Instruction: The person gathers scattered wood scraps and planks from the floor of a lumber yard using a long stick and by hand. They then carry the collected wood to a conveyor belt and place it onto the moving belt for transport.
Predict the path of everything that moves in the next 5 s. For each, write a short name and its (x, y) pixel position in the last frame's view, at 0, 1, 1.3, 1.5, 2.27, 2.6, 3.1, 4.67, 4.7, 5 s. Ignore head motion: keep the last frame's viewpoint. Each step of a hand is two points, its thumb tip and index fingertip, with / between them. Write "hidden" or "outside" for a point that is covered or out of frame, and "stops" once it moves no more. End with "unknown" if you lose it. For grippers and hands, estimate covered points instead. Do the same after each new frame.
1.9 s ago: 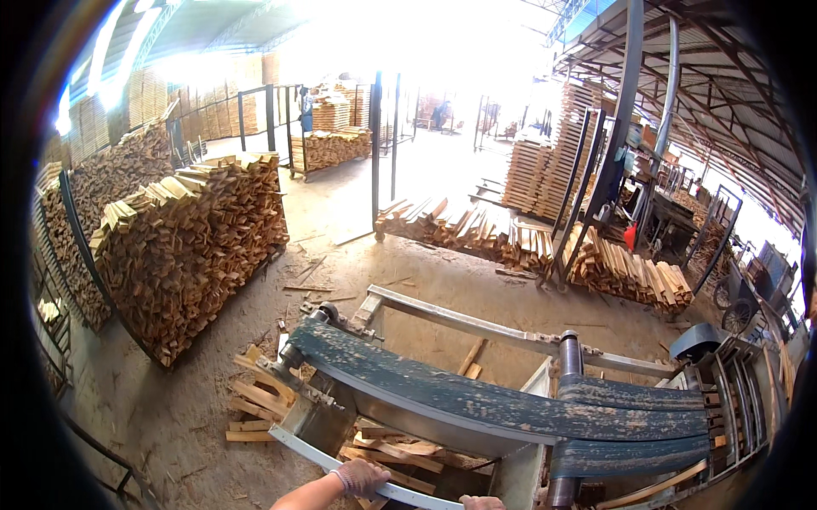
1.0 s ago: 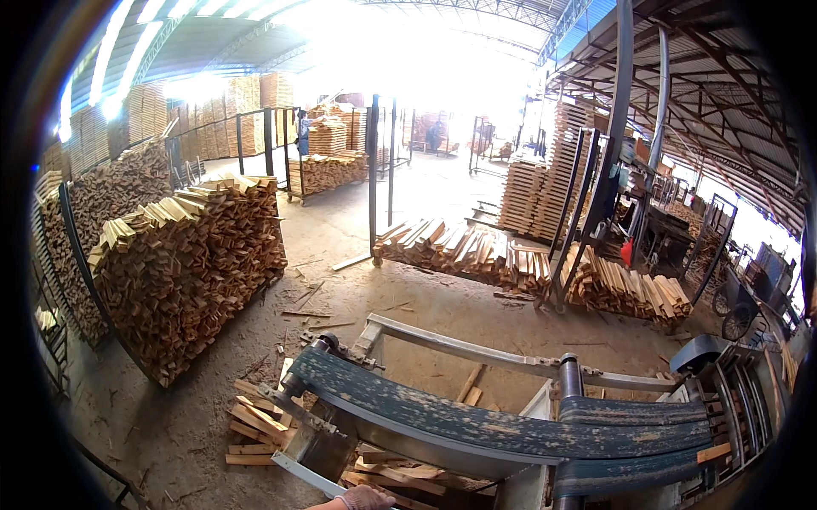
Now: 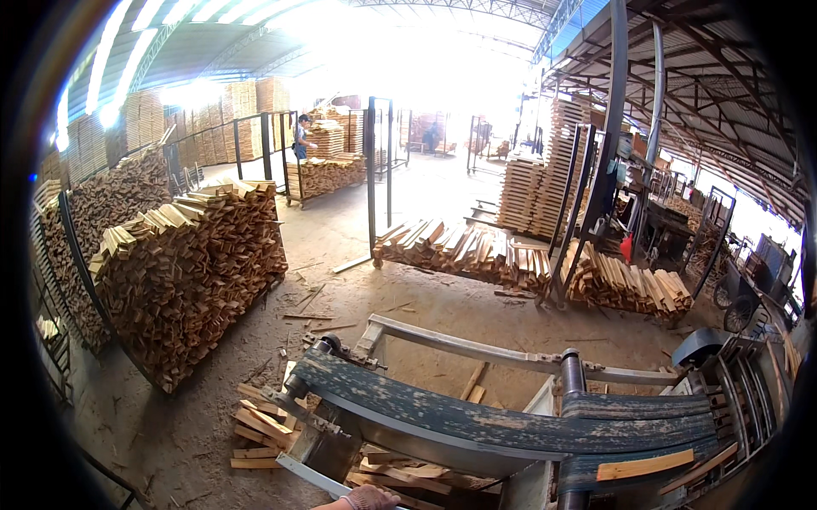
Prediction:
knotty orange plank: hidden hidden hidden hidden (382, 499) (382, 499) (382, 499) outside outside outside
left hand: outside/(394, 503) outside/(397, 502) (397, 504)/(393, 490) outside outside outside outside outside outside outside
right hand: outside outside outside outside outside/(492, 502) outside outside/(392, 501) outside outside outside/(378, 508)

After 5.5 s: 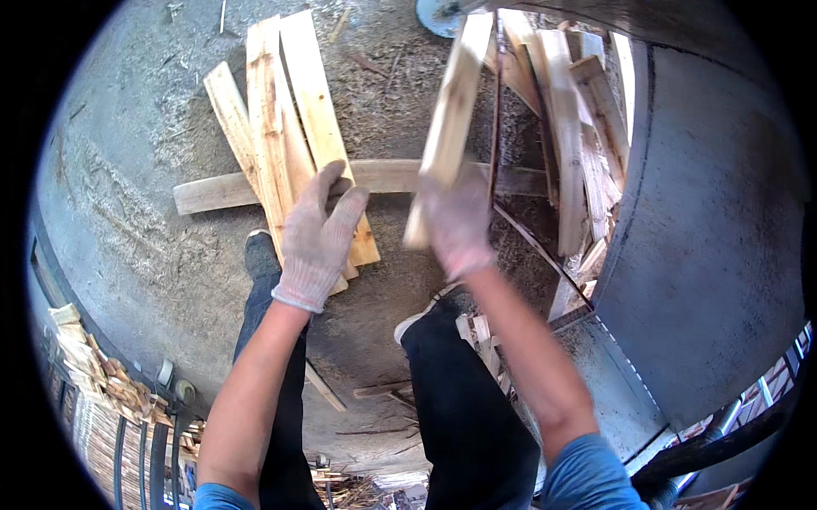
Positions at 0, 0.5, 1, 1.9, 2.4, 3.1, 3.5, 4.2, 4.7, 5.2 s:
pale plank with brown grain: (448, 127) (320, 129) (312, 156) stops
long knotty plank: hidden hidden (513, 139) (364, 197) (363, 134) stops
bunch of thin wood strips: (495, 121) (495, 121) (495, 121) (495, 121) (512, 197) (495, 234) (446, 248) (108, 279) (159, 308) (200, 273)
thin dark bark strip: hidden hidden hidden hidden hidden hidden hidden (642, 319) (484, 168) (160, 198)
left hand: (361, 194)/(338, 167) (332, 201)/(305, 174) (460, 228)/(432, 210) (390, 198)/(365, 187) (430, 260)/(411, 210) (418, 293)/(414, 255) (465, 336)/(437, 307) (124, 267)/(136, 266) (178, 313)/(179, 323) (310, 258)/(299, 213)
right hand: (412, 178)/(437, 174) (502, 161)/(550, 147) (484, 202)/(504, 184) (473, 208)/(533, 201) (483, 227)/(502, 200) (511, 286)/(519, 271) (469, 307)/(476, 278) (375, 344)/(417, 273) (529, 216)/(558, 198) (569, 164)/(604, 167)

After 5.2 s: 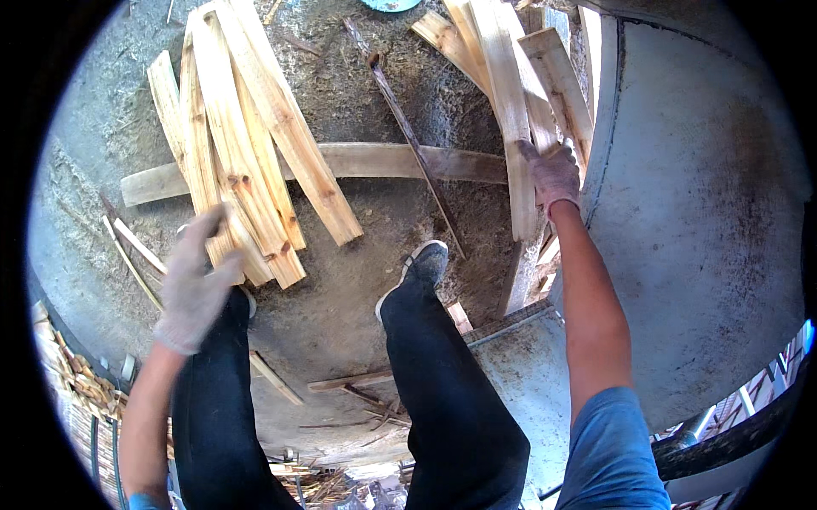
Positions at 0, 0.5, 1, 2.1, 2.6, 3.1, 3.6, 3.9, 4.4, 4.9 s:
bundle of pale wooden planks: (230, 159) (230, 159) (230, 159) (230, 156) (232, 154) (207, 250) (175, 261) (92, 362) hidden hidden
knotty orange plank: (199, 147) (199, 147) (199, 147) (204, 160) (195, 167) (165, 258) (144, 282) (70, 372) hidden hidden
long knotty plank: (290, 125) (290, 125) (290, 125) (232, 75) hidden hidden hidden hidden hidden hidden
bunch of pinkish planks: (517, 115) (436, 151) (335, 205) (259, 149) (252, 152) (215, 257) (162, 259) (60, 354) hidden hidden
left hand: (229, 253)/(217, 207) (423, 189)/(402, 189) (321, 279)/(310, 275) (237, 217)/(248, 192) (221, 215)/(255, 204) (181, 278)/(227, 263) (159, 256)/(203, 241) (103, 418)/(132, 385) unknown
right hand: (516, 146)/(557, 150) (432, 182)/(433, 188) (343, 264)/(354, 251) (259, 186)/(296, 155) (268, 196)/(285, 191) (234, 271)/(268, 258) (169, 201)/(208, 225) (108, 392)/(145, 377) unknown

